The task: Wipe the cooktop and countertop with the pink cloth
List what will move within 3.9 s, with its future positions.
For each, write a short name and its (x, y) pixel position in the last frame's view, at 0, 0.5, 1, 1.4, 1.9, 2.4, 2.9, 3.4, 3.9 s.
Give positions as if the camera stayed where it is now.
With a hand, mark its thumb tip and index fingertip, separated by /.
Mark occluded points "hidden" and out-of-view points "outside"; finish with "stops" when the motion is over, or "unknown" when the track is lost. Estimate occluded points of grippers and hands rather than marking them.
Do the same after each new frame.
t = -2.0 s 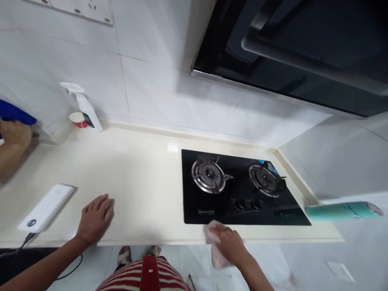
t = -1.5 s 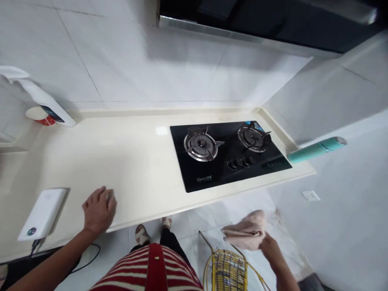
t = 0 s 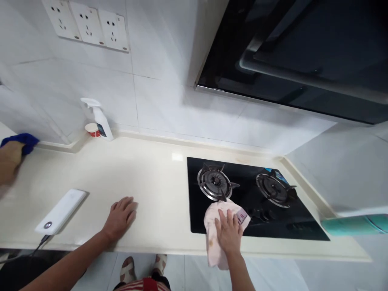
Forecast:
pink cloth with purple stripe: (222, 226) (214, 221) (189, 202) (182, 185) (189, 169) (202, 164) (196, 159) (155, 166) (164, 204)
right hand: (216, 219)/(220, 210) (197, 228)/(207, 216) (181, 210)/(179, 199) (176, 174)/(181, 169) (191, 150)/(200, 154) (203, 150)/(210, 151) (183, 151)/(192, 151) (139, 175)/(138, 166) (151, 220)/(149, 212)

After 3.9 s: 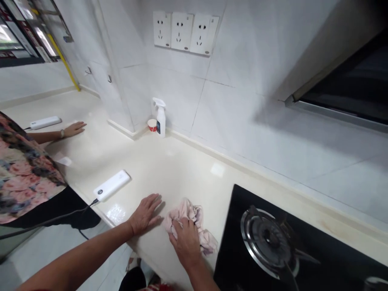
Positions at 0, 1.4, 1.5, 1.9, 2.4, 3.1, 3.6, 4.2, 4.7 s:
pink cloth with purple stripe: (191, 224) outside outside (191, 272) (195, 264) (220, 189) (185, 156) (158, 184) (197, 160)
left hand: (159, 217)/(163, 202) (160, 212)/(164, 205) (161, 213)/(164, 205) (161, 216)/(165, 207) (142, 209)/(148, 204) (140, 212)/(145, 203) (140, 216)/(146, 203) (141, 217)/(145, 198) (141, 217)/(145, 198)

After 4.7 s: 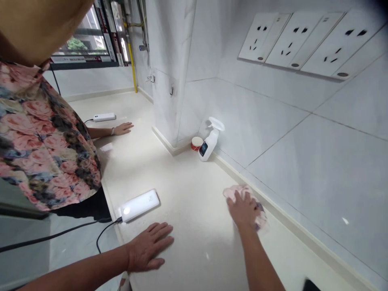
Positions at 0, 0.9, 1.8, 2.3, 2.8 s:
pink cloth with purple stripe: (246, 205) (285, 250) outside outside outside
left hand: (162, 262)/(173, 240) (164, 259)/(175, 238) (141, 261)/(152, 245) outside outside
right hand: (231, 199)/(236, 193) (265, 240)/(271, 234) outside/(134, 289) outside outside

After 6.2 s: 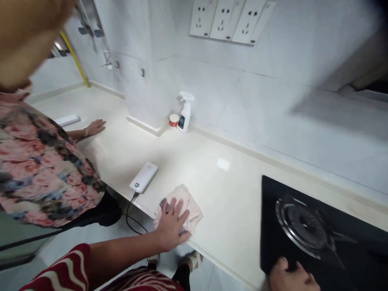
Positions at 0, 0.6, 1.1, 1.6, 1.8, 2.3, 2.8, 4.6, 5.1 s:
pink cloth with purple stripe: (180, 211) (230, 257) (174, 220) (195, 237) (217, 250) (245, 278) (193, 235) outside outside
left hand: (189, 235)/(189, 212) (231, 286)/(236, 273) (163, 228)/(174, 215) (181, 244)/(197, 231) (203, 261)/(221, 252) (231, 281)/(250, 276) (182, 243)/(189, 229) (183, 201)/(183, 195) (181, 200)/(181, 194)
right hand: (285, 258)/(300, 262) (285, 258)/(297, 260) (285, 259)/(295, 259) (287, 257)/(296, 258) (287, 257)/(295, 258) (287, 257)/(297, 259) (186, 252)/(186, 237) outside outside

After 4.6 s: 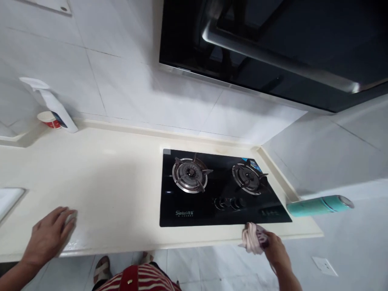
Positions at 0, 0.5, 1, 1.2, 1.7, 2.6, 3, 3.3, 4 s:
pink cloth with purple stripe: (255, 238) (254, 217) (210, 222) (190, 224) (168, 203) (152, 153) (112, 168) (109, 241) (153, 160)
left hand: (70, 220)/(75, 212) (69, 220)/(73, 212) (71, 220)/(73, 213) (72, 221)/(74, 213) (72, 224)/(74, 215) (70, 230)/(75, 219) (67, 228)/(73, 219) (64, 228)/(69, 218) (68, 227)/(72, 218)
right hand: (262, 243)/(258, 233) (249, 215)/(253, 213) unknown

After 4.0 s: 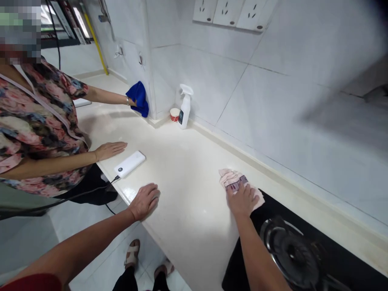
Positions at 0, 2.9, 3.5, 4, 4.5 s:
pink cloth with purple stripe: (240, 188) (185, 146) (157, 177) (151, 218) hidden
left hand: (156, 199)/(159, 193) (149, 204)/(149, 189) (144, 199)/(144, 182) (134, 197)/(138, 190) (143, 192)/(147, 189)
right hand: (230, 188)/(241, 184) (177, 150)/(184, 144) (149, 180)/(153, 170) (142, 229)/(142, 215) unknown

